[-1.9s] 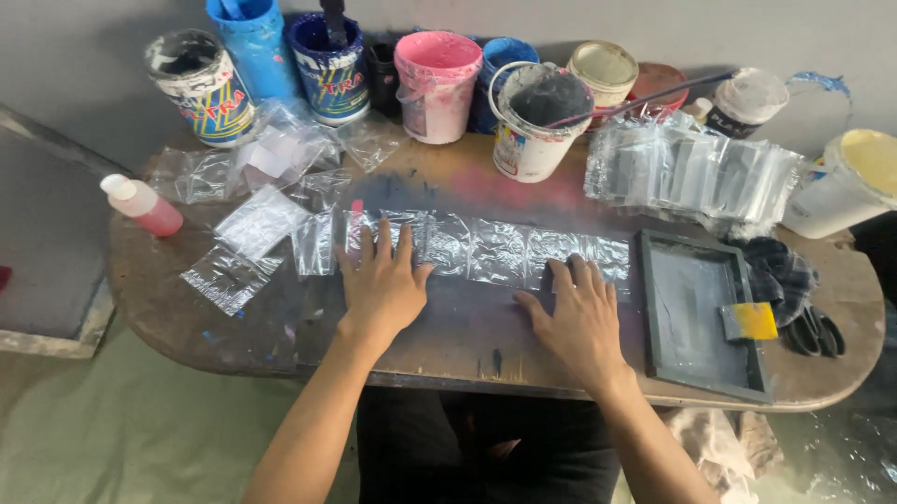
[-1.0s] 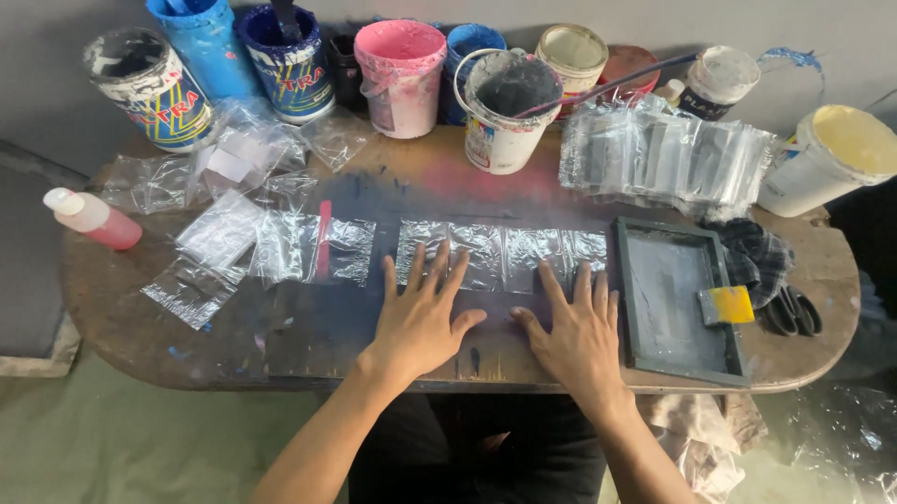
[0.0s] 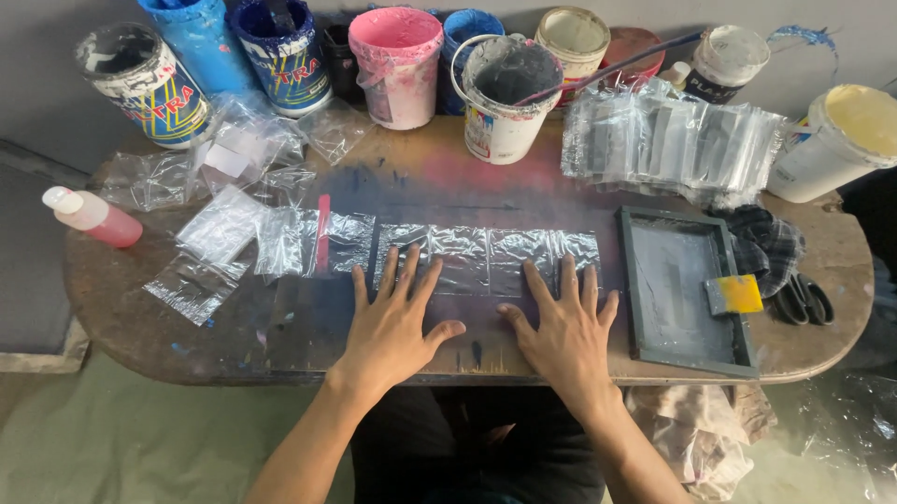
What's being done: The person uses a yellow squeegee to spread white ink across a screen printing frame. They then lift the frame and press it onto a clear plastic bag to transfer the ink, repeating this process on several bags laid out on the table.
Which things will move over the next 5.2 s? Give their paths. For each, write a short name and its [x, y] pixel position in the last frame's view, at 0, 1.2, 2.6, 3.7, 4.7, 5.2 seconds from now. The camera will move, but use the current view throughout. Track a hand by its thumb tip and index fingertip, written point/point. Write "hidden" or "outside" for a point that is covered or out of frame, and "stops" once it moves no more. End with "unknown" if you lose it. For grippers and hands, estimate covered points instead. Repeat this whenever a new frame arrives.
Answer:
dark screen printing frame: [685, 291] [681, 289] [569, 258] stops
yellow squeegee: [734, 294] [730, 293] [615, 257] [616, 258] [587, 226] [536, 198]
left hand: [469, 322]/[439, 263] [620, 272]/[603, 261] [513, 251]/[504, 227] [515, 253]/[506, 230] [519, 256]/[519, 227] [520, 256]/[516, 224]
right hand: [499, 302]/[527, 266] [759, 279]/[761, 268] [638, 263]/[632, 262] [640, 263]/[634, 262] [594, 223]/[606, 217] [544, 198]/[544, 189]

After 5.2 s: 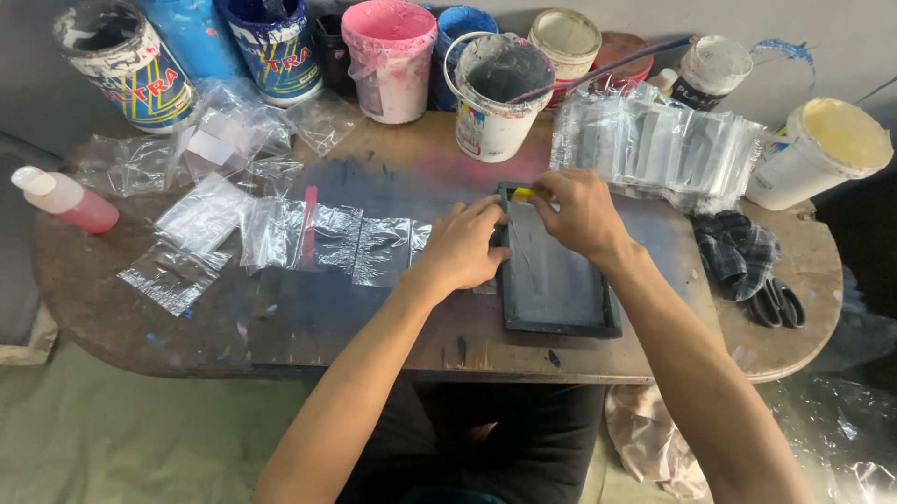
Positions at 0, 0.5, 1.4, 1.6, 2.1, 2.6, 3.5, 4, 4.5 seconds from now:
yellow squeegee: [526, 196] [521, 218] [578, 238] [557, 215] [560, 298] [563, 218] [571, 285] [559, 231] [567, 292]
right hand: [533, 197]/[534, 188] [535, 214]/[525, 220] [590, 238]/[587, 227] [566, 212]/[563, 208] [578, 297]/[565, 302] [578, 214]/[573, 208] [582, 282]/[576, 277] [573, 229]/[563, 231] [580, 292]/[571, 289]

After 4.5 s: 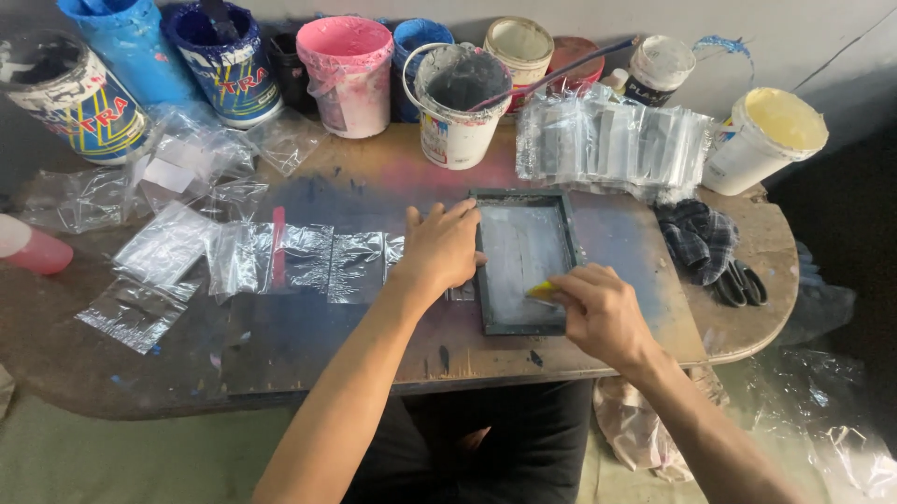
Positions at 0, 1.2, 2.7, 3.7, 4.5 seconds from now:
yellow squeegee: [542, 291] [537, 261] [521, 218] [524, 212] [536, 285]
left hand: [468, 257]/[472, 223] [477, 259]/[478, 219] [483, 259]/[473, 217] [489, 260]/[475, 216] [475, 256]/[473, 219]
right hand: [554, 289]/[546, 288] [547, 259]/[538, 257] [527, 215]/[525, 216] [534, 210]/[530, 206] [547, 283]/[539, 279]

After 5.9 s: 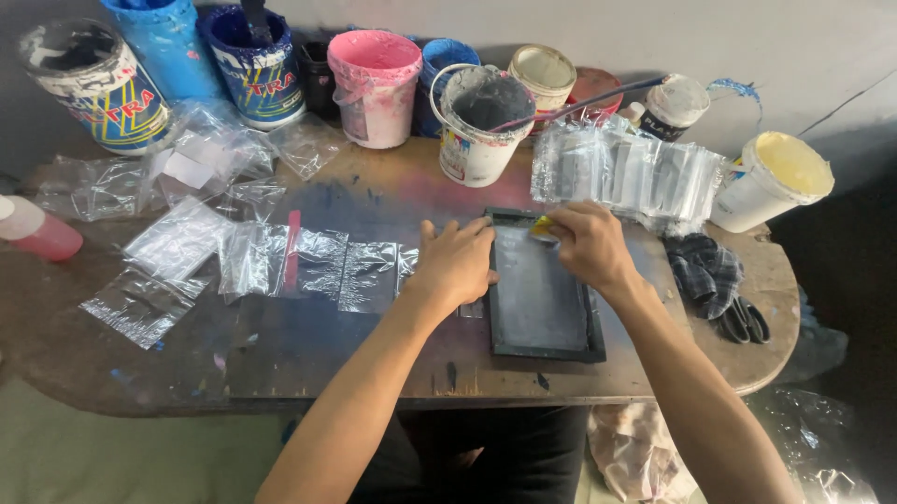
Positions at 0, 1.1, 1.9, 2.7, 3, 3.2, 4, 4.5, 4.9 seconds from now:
dark screen printing frame: [542, 284] [543, 286] [541, 286] [543, 278] [547, 274] [558, 268] [523, 265] [472, 265] [472, 273]
yellow squeegee: [542, 227] [586, 284] [582, 291] [586, 290] [591, 289] [604, 284] [569, 270] [524, 281] [524, 281]
left hand: [497, 277]/[489, 236] [493, 277]/[488, 239] [476, 273]/[490, 233] [458, 290]/[486, 203] [456, 295]/[488, 204] [458, 293]/[487, 209] [488, 259]/[466, 263] [414, 267]/[400, 254] [418, 272]/[403, 254]
right hand: [550, 223]/[547, 219] [591, 281]/[597, 274] [584, 322]/[598, 306] [593, 325]/[606, 301] [596, 324]/[611, 297] [606, 318]/[622, 297] [575, 301]/[590, 284] [543, 294]/[549, 282] [570, 293]/[570, 273]

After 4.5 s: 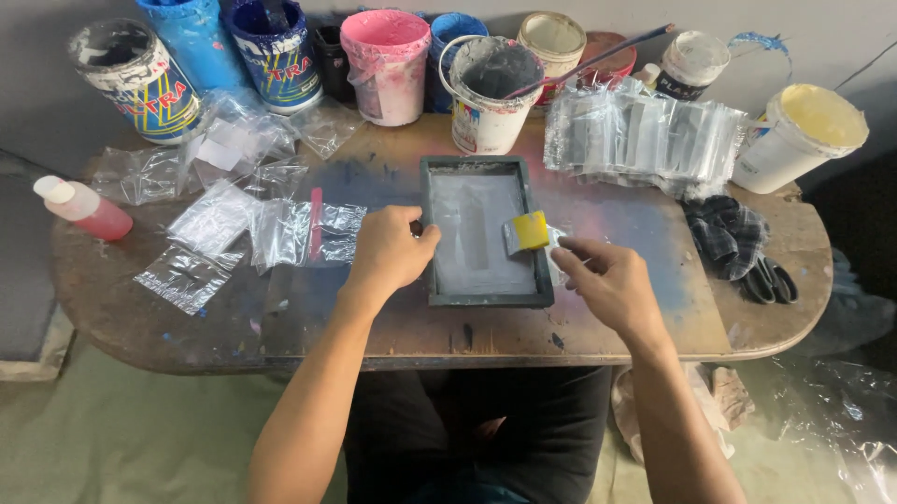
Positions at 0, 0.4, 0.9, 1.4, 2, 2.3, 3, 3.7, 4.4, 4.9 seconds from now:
dark screen printing frame: [485, 231] [486, 239] [500, 240] [502, 239] [501, 240] [501, 240] [497, 242] stops
yellow squeegee: [526, 232] [526, 232] [526, 232] [526, 232] [526, 232] [526, 232] [536, 247] [494, 211] [497, 211] [487, 237]
left hand: [429, 233]/[416, 223] [433, 239]/[419, 224] [458, 236]/[442, 220] [462, 236]/[445, 220] [457, 236]/[442, 220] [457, 237]/[442, 206] [419, 232]/[416, 207] [443, 247]/[448, 220] stops
right hand: [553, 253]/[560, 244] [582, 255]/[583, 236] [584, 259]/[577, 235] [576, 260]/[572, 236] [576, 260]/[572, 233] [577, 255]/[576, 231] [545, 241]/[558, 244] [498, 209]/[507, 205] [504, 215]/[502, 209] [498, 236]/[495, 245]

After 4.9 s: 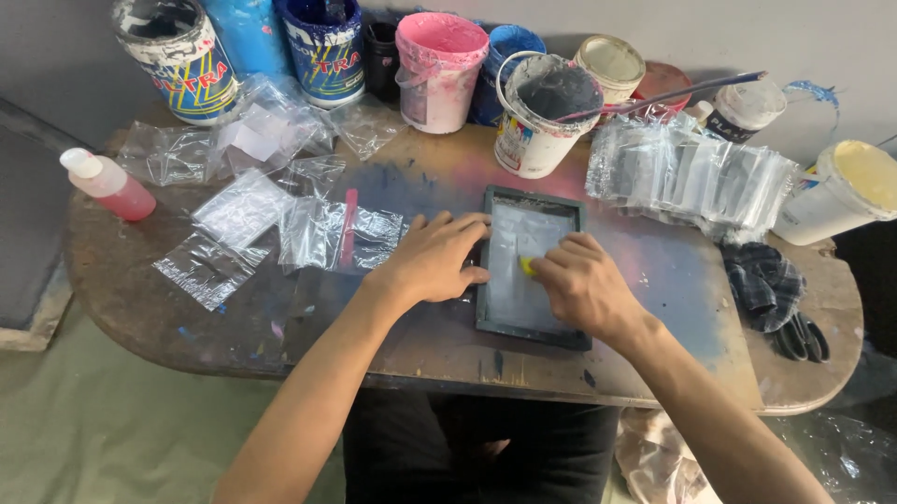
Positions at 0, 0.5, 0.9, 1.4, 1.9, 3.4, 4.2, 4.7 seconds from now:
yellow squeegee: [528, 265] [539, 248] [516, 244] [538, 264] [530, 246] [522, 309] [531, 249] [539, 281]
right hand: [538, 264]/[532, 272] [548, 248]/[543, 246] [533, 238]/[519, 245] [550, 258]/[540, 260] [539, 241]/[532, 246] [542, 305]/[524, 310] [543, 246]/[532, 252] [550, 278]/[541, 275]

